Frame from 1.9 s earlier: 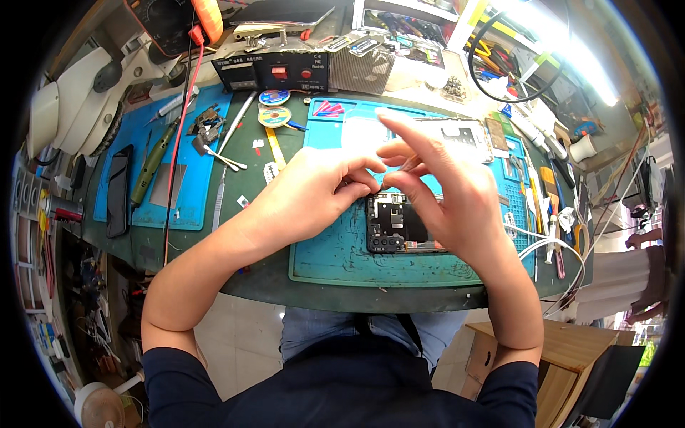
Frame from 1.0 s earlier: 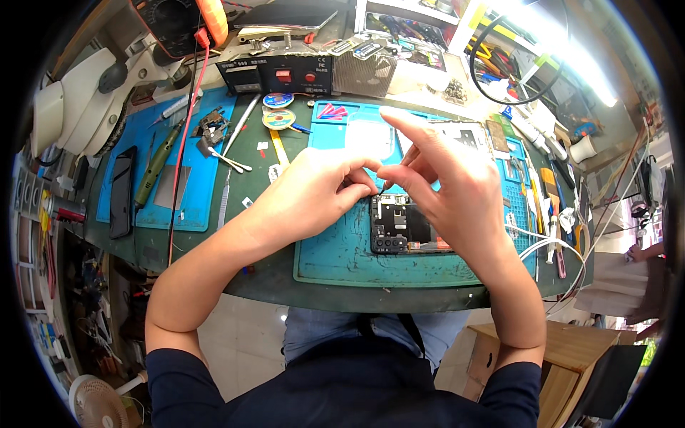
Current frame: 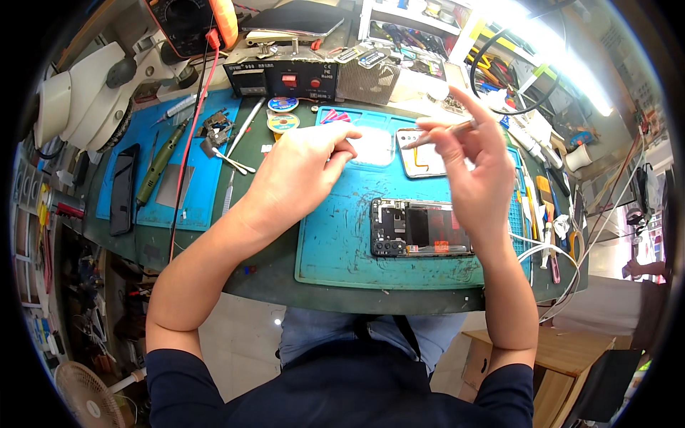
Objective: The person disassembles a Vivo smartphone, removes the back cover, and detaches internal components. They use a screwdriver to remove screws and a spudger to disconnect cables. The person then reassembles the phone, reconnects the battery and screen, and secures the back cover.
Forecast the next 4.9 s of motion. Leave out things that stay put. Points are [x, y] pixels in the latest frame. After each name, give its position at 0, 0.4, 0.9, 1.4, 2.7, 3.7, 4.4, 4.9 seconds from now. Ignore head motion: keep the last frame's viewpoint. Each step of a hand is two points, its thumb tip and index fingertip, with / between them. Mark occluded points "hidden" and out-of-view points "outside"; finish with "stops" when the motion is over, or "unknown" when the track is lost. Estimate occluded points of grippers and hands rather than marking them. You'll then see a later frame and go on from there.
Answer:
silver and copper precision screwdriver: [441, 133] [416, 142] [420, 143] [434, 166] [418, 237] [424, 230] [411, 144] [424, 150]
left hand: [347, 155]/[357, 134] [346, 148]/[352, 128] [362, 166]/[358, 153] [374, 190]/[373, 184] [361, 193]/[370, 187] [361, 188]/[369, 177] [344, 150]/[345, 139] [362, 170]/[359, 161]
right hand: [431, 136]/[442, 93] [414, 139]/[419, 111] [421, 139]/[430, 107] [430, 165]/[437, 121] [421, 249]/[401, 192] [415, 243]/[399, 175] [412, 144]/[417, 112] [424, 149]/[433, 112]

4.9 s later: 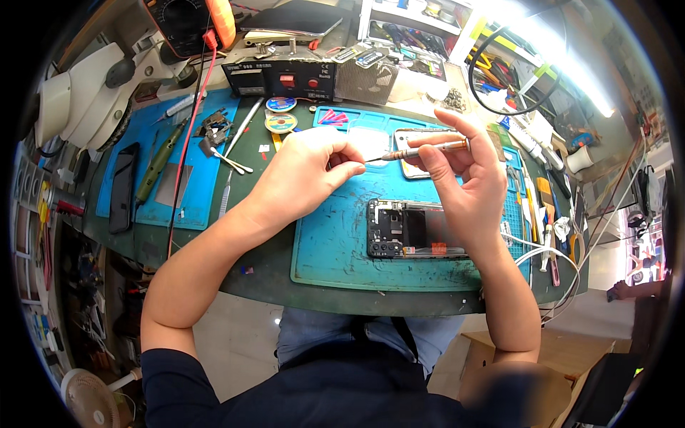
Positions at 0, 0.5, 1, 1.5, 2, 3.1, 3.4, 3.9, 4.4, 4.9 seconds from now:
silver and copper precision screwdriver: [422, 151] [422, 171] [440, 230] [417, 245] [430, 236] [431, 147] [419, 145] [421, 151] [421, 163] [434, 160]
left hand: [360, 171]/[357, 161] [366, 189]/[361, 183] [392, 261]/[401, 250] [390, 252]/[401, 244] [371, 209]/[376, 194] [343, 146]/[345, 137] [345, 147]/[347, 138] [358, 170]/[359, 154] [360, 186]/[365, 178] [365, 180]/[364, 173]
right hand: [422, 150]/[432, 112] [415, 181]/[418, 129] [433, 238]/[420, 188] [427, 251]/[408, 208] [418, 249]/[405, 189] [435, 145]/[443, 110] [420, 144]/[426, 112] [424, 147]/[431, 114] [421, 161]/[430, 123] [434, 155]/[446, 117]

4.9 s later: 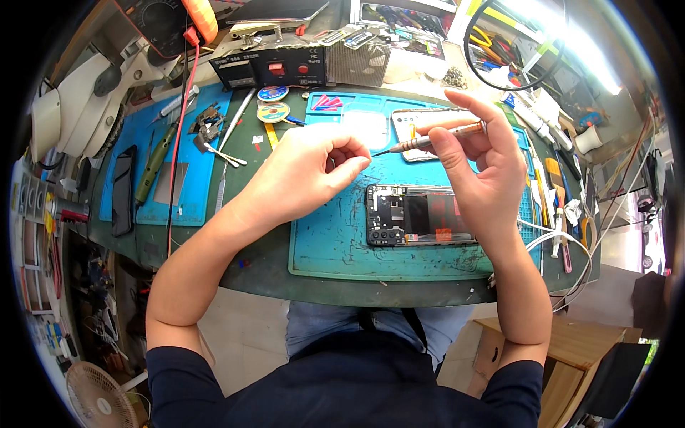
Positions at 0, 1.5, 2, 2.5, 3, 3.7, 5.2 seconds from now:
silver and copper precision screwdriver: [432, 140] [412, 206] [401, 222] [398, 227] [398, 222] [437, 177] [420, 196]
left hand: [362, 165]/[362, 158] [366, 233]/[378, 224] [357, 244]/[372, 239] [341, 171]/[348, 165] [346, 168]/[346, 164] [364, 169]/[382, 151] [371, 220]/[383, 207]
right hand: [432, 134]/[443, 94] [400, 212]/[391, 151] [396, 224]/[377, 171] [381, 239]/[367, 176] [388, 237]/[368, 166] [424, 183]/[439, 96] [409, 202]/[405, 135]

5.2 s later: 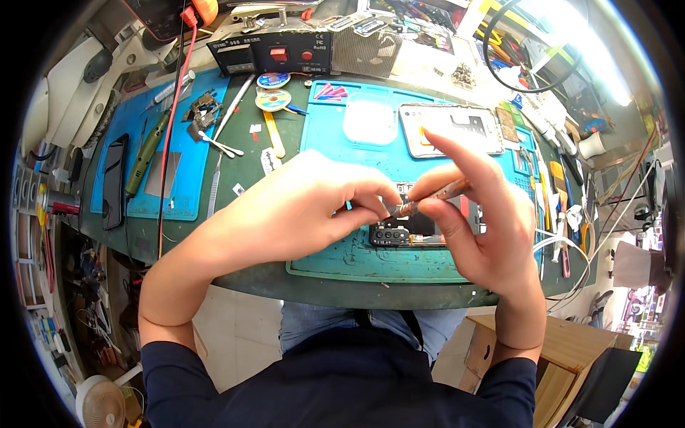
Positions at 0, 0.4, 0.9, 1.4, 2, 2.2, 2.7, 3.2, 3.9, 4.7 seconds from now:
silver and copper precision screwdriver: [432, 198] [406, 217] [411, 212] [408, 206] [408, 205] [462, 169] [472, 144] [469, 143] [490, 146] [455, 160]
left hand: [376, 219]/[389, 206] [372, 223]/[384, 210] [343, 167]/[339, 154] [337, 153]/[331, 144] [370, 171]/[364, 164] [374, 168]/[371, 156] [386, 165]/[387, 135] [386, 159]/[387, 133] [326, 76]/[335, 61] [374, 175]/[378, 157]
right hand: [419, 203]/[420, 133] [402, 222]/[386, 164] [399, 218]/[388, 148] [410, 205]/[386, 135] [402, 209]/[377, 135] [444, 173]/[466, 84] [484, 140]/[508, 73] [482, 139]/[496, 79] [506, 138]/[528, 83] [461, 164]/[475, 129]

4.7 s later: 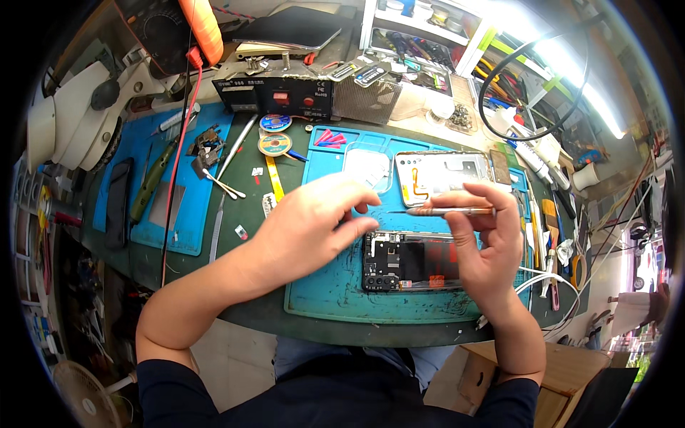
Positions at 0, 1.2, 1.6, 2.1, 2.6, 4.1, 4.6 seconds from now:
silver and copper precision screwdriver: [445, 211] [481, 173] [490, 187] hidden hidden hidden [502, 214]
phone back cover: [445, 177] [445, 177] [445, 177] [442, 175] [440, 190] [425, 203] [428, 197]
left hand: [368, 222]/[373, 205] [346, 191]/[350, 182] [345, 181]/[354, 166] [342, 166]/[355, 146] [380, 194]/[390, 161] [358, 201]/[364, 192] [355, 202]/[366, 194]
right hand: [450, 215]/[466, 181] [474, 180]/[485, 154] [488, 198]/[499, 188] [452, 199]/[447, 141] [464, 191]/[463, 176] [443, 197]/[448, 171] [393, 217]/[399, 211]

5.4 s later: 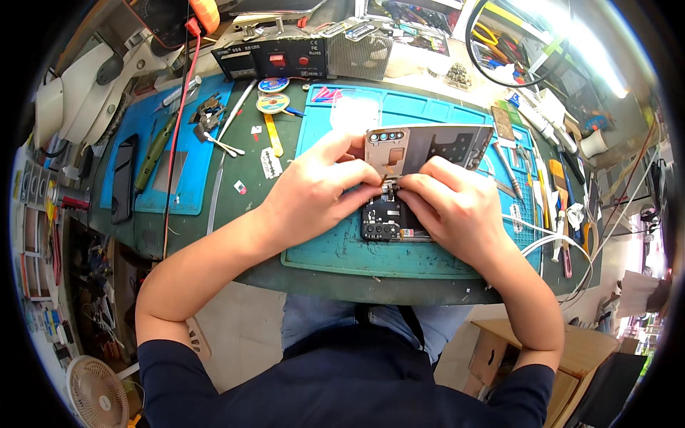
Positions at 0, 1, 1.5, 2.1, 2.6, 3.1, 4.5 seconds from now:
phone back cover: [428, 149] [433, 166] [434, 166] [435, 165] [436, 165] [436, 164] [424, 167]
left hand: [374, 194]/[375, 180] [368, 199]/[372, 186] [370, 198]/[376, 184] [370, 200]/[375, 187] [371, 205]/[374, 189] [371, 203]/[374, 189] [371, 174]/[392, 151]
right hand: [407, 196]/[412, 190] [420, 204]/[409, 185] [424, 212]/[404, 192] [423, 216]/[403, 194] [425, 218]/[402, 192] [424, 220]/[402, 193] [473, 183]/[460, 161]

